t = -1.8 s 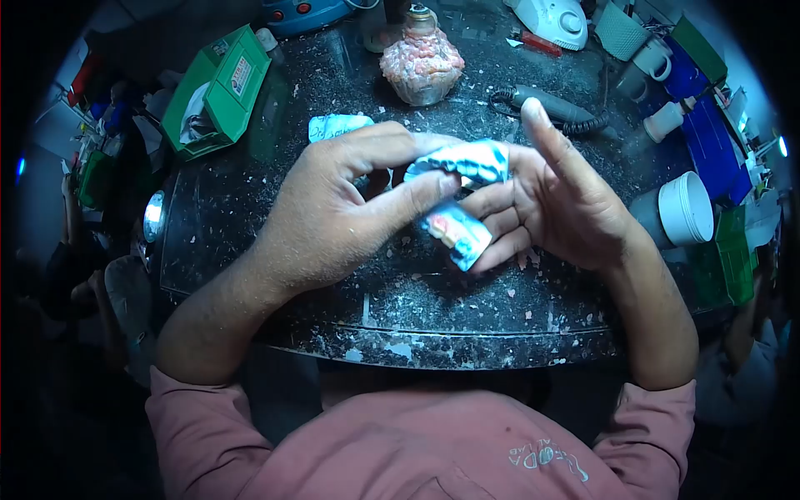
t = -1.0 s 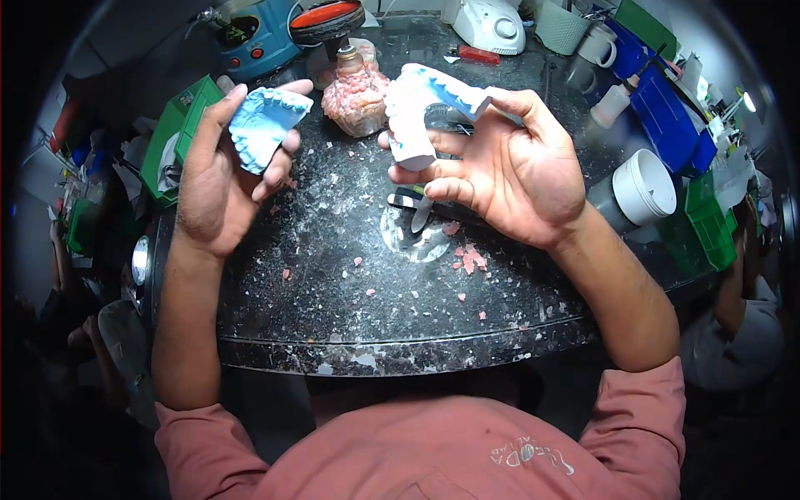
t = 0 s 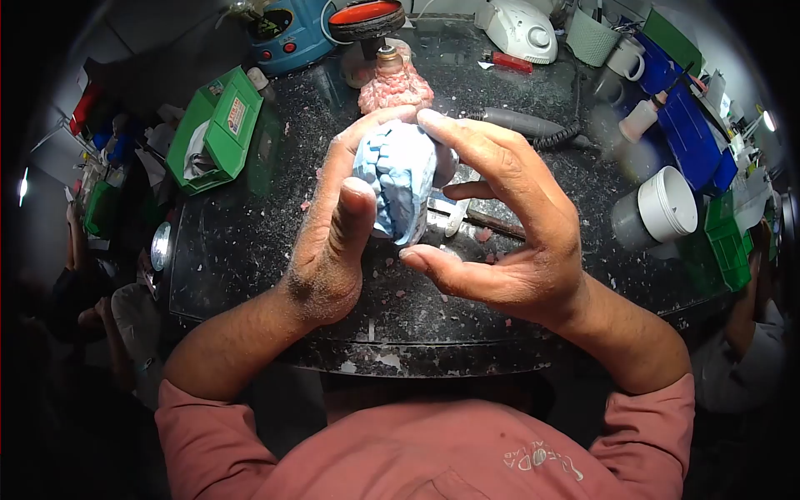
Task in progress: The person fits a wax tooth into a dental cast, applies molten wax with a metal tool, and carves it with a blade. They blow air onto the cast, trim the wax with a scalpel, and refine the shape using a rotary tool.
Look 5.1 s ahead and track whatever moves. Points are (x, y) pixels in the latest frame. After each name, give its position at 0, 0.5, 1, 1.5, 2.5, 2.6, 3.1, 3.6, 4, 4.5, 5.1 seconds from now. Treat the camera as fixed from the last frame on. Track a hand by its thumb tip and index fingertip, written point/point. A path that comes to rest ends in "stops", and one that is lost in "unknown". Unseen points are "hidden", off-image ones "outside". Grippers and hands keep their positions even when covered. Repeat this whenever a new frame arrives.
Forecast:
blue lower dental cast with wax teeth: (410, 187) (405, 195) (400, 186) (457, 244) (412, 260) (411, 277) (391, 295) (397, 279) (443, 243) (457, 278) (437, 251)
blue upper dental cast: (376, 172) (372, 184) (377, 183) (432, 194) (406, 201) (405, 213) (391, 226) (397, 218) (411, 192) (428, 232) (408, 209)
left hand: (343, 191)/(395, 113) (386, 236)/(381, 96) (417, 225)/(403, 128) (413, 266)/(402, 156) (445, 271)/(408, 135) (435, 284)/(372, 140) (407, 246)/(348, 179) (446, 276)/(384, 172) (414, 262)/(406, 155) (414, 277)/(412, 181) (386, 256)/(379, 165)
right hand: (422, 259)/(436, 124) (417, 263)/(425, 132) (419, 246)/(414, 142) (456, 260)/(486, 149) (459, 276)/(468, 177) (466, 262)/(458, 205) (441, 262)/(436, 237) (455, 276)/(459, 227) (450, 284)/(458, 161) (440, 300)/(478, 179) (515, 128)/(510, 113)

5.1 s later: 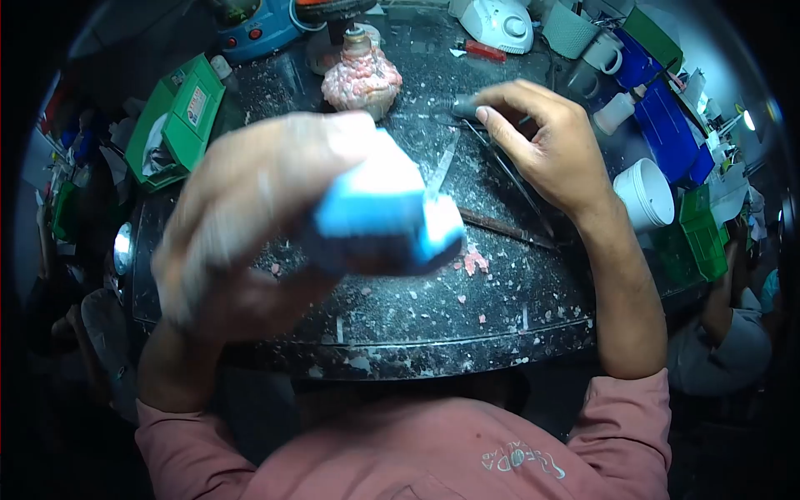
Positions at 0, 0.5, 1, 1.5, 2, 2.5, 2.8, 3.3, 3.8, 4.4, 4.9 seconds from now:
blue lower dental cast with wax teeth: (406, 247) (423, 324) (463, 464) (417, 433) (357, 343) (332, 306) (334, 303) (341, 289) (349, 285) (325, 352) (334, 276)
blue upper dental cast: (372, 200) (401, 267) (460, 444) (395, 414) (329, 321) (311, 282) (315, 278) (330, 263) (339, 259) (339, 302) (332, 220)
metal air blow gun: hidden hidden hidden hidden (641, 372) (565, 461) (552, 450) (547, 443) (549, 447) (659, 413) (633, 350)
left hand: (349, 253)/(338, 148) (400, 308)/(388, 197) (447, 472)/(458, 415) (391, 422)/(389, 406) (333, 348)/(328, 317) (305, 307)/(304, 278) (305, 303)/(311, 278) (311, 291)/(324, 264) (316, 286)/(337, 257) (334, 330)/(305, 290) (290, 281)/(267, 213)
right hand: (489, 114)/(484, 99) (630, 162)/(635, 123) (619, 324)/(625, 314) (684, 297)/(680, 289) (673, 377)/(674, 351) (534, 497)/(544, 446) (517, 478)/(528, 449) (518, 463)/(518, 442) (521, 473)/(522, 447) (662, 439)/(651, 391) (654, 344)/(653, 331)

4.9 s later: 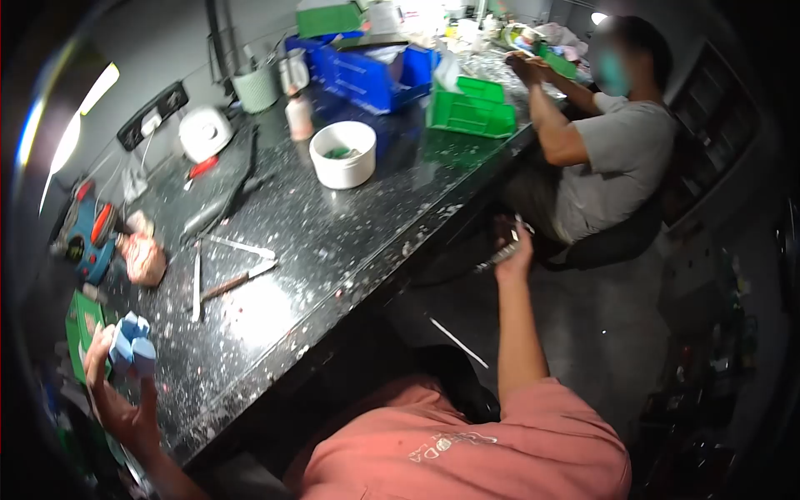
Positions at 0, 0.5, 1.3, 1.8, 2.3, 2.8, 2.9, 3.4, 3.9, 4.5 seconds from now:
blue lower dental cast with wax teeth: (140, 359) (132, 323) (144, 324) (146, 325) (148, 337) (143, 325) (143, 324) (151, 324) stops
blue upper dental cast: (125, 337) (116, 307) (127, 315) (126, 312) (130, 323) (127, 315) (127, 314) (133, 310) stops
metal air blow gun: (508, 247) (482, 221) hidden hidden hidden hidden hidden hidden hidden hidden
flat steel scalpel: (196, 281) (196, 281) (196, 281) (195, 278) (193, 275) (154, 186) (166, 195) (141, 282) (157, 285) (149, 296)
left hand: (134, 371)/(100, 343) (127, 338)/(99, 301) (143, 341)/(107, 309) (142, 344)/(102, 308) (145, 347)/(108, 311) (141, 348)/(108, 306) (142, 347)/(109, 306) (151, 348)/(117, 302) stops
right hand: (520, 225)/(511, 216) (474, 216)/(484, 201) (215, 465)/(215, 462) (163, 441)/(165, 441) (194, 259)/(182, 260) (163, 192)/(157, 195) (158, 172)/(151, 181) (134, 289)/(131, 268) (162, 302)/(141, 284) (150, 323)/(127, 292)

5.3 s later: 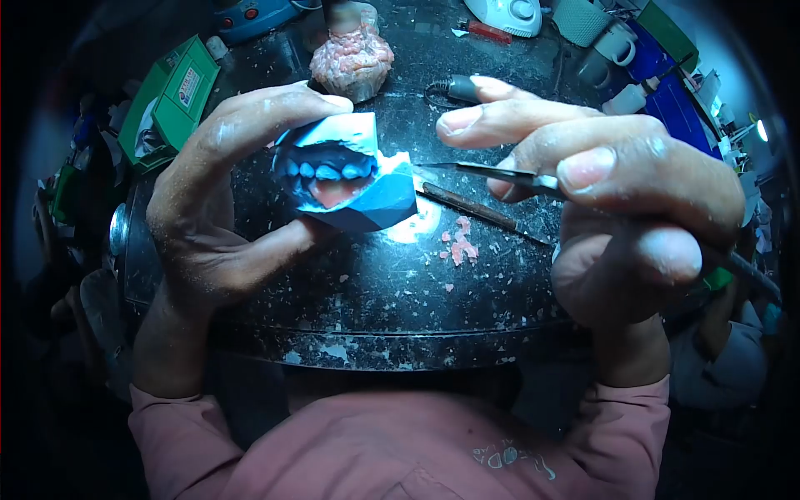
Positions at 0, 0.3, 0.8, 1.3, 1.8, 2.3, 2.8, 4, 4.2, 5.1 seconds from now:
blue lower dental cast with wax teeth: (360, 203) (362, 212) (366, 220) (362, 242) (363, 208) (358, 208) (362, 205) (381, 209) (384, 206) (385, 248)
blue upper dental cast: (328, 147) (326, 154) (339, 163) (339, 169) (327, 157) (321, 154) (324, 153) (357, 163) (362, 160) (362, 186)
flat steel scalpel: (569, 189) (574, 143) (558, 157) (539, 187) (603, 78) (559, 52) (562, 73) (470, 174) (477, 176) (504, 191)
left hand: (317, 219)/(314, 112) (301, 216)/(313, 115) (315, 224)/(318, 128) (340, 241)/(289, 157) (322, 229)/(310, 124) (306, 221)/(303, 115) (291, 226)/(306, 117) (337, 218)/(340, 131) (338, 226)/(335, 128) (363, 283)/(312, 145)
right hand: (696, 355)/(587, 161) (700, 194)/(573, 87) (682, 172)/(560, 92) (701, 235)/(572, 145) (706, 123)/(605, 40) (561, 57)/(531, 28) (556, 59)/(510, 29) (411, 228)/(408, 115) (410, 227)/(416, 129) (419, 268)/(430, 105)

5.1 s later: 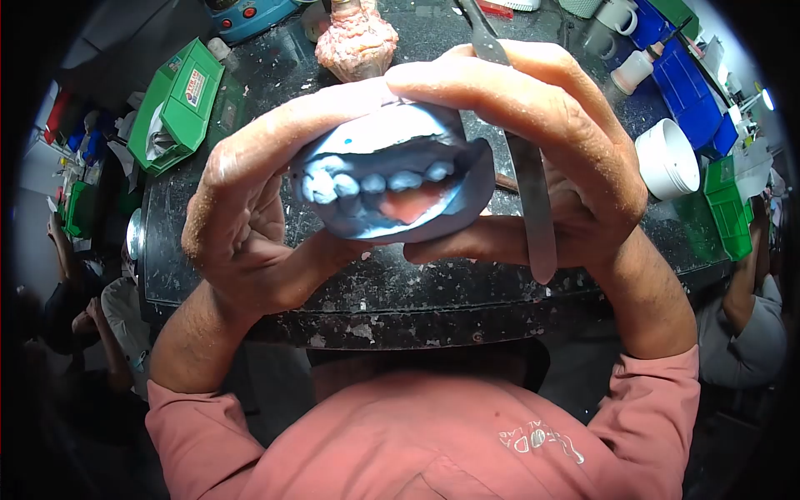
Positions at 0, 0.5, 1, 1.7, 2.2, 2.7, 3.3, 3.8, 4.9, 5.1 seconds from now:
blue lower dental cast with wax teeth: (406, 210) (363, 144) (337, 133) (338, 140) (339, 141) (343, 142) (343, 144) (342, 143) (364, 170) (388, 175)
blue upper dental cast: (379, 150) (319, 111) (291, 105) (308, 102) (311, 107) (317, 107) (318, 108) (316, 107) (352, 147) (375, 165)
flat steel scalpel: (521, 144) (488, 110) (466, 159) (453, 183) (460, 184) (473, 179) (517, 193) (487, 192) (519, 120) (519, 120)
thin double-ended metal wax spatula: hidden hidden hidden hidden hidden hidden hidden hidden (589, 189) (600, 209)
left hand: (386, 253)/(325, 109) (328, 171)/(296, 54) (290, 170)/(276, 51) (294, 168)/(296, 47) (302, 172)/(305, 49) (303, 175)/(305, 53) (304, 175)/(308, 53) (310, 172)/(313, 54) (344, 189)/(382, 107) (358, 201)/(408, 121)
right hand: (443, 234)/(439, 63) (516, 147)/(525, 31) (438, 207)/(453, 124) (436, 196)/(424, 146) (429, 180)/(431, 143) (433, 171)/(426, 147) (355, 171)/(334, 169) (419, 199)/(399, 179) (608, 159)/(595, 140) (618, 200)/(609, 184)

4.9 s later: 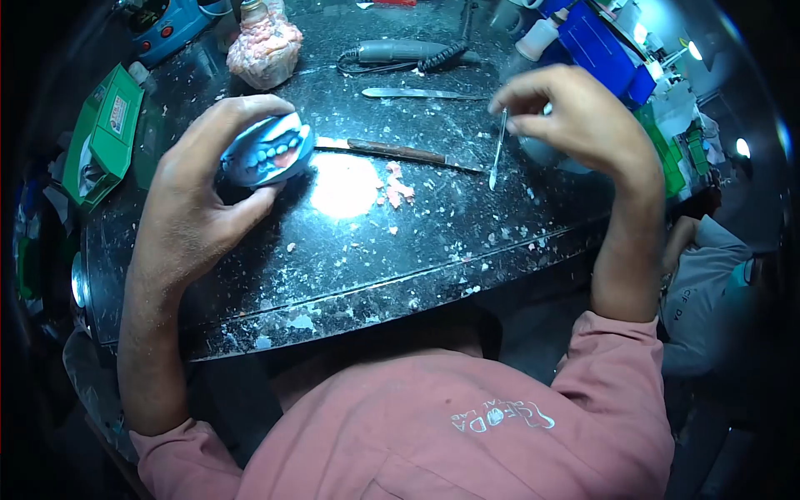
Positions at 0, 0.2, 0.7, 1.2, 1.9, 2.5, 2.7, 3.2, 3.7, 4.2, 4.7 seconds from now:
blue lower dental cast with wax teeth: (278, 165) (300, 166) (285, 168) (301, 132) (291, 185) (299, 220) (299, 231) (301, 243) (305, 247) (304, 247) (327, 130)
blue upper dental cast: (262, 141) (285, 154) (215, 172) hidden hidden hidden (231, 129) (231, 129) (231, 129) (231, 129) hidden
thin double-ended metal wax spatula: (499, 147) (514, 165) (559, 107) (390, 97) (404, 63) (393, 90) (389, 95) (392, 100) (396, 104) (400, 112) (429, 52)
left hand: (260, 184)/(286, 99) (274, 194)/(311, 109) (214, 199)/(224, 128) (272, 163)/(282, 133) (305, 189)/(276, 119) (303, 185)/(321, 141) (304, 192)/(319, 144) (328, 185)/(334, 142) (308, 199)/(338, 163) (325, 200)/(333, 150) (315, 192)/(300, 110)
right hand: (512, 116)/(499, 101) (530, 154)/(519, 140) (585, 87)/(568, 61) (352, 111)/(333, 92) (388, 131)/(374, 62) (368, 134)/(342, 75) (371, 143)/(343, 83) (391, 194)/(341, 139) (405, 186)/(342, 131) (422, 96)/(355, 68) (456, 29)/(387, 17)

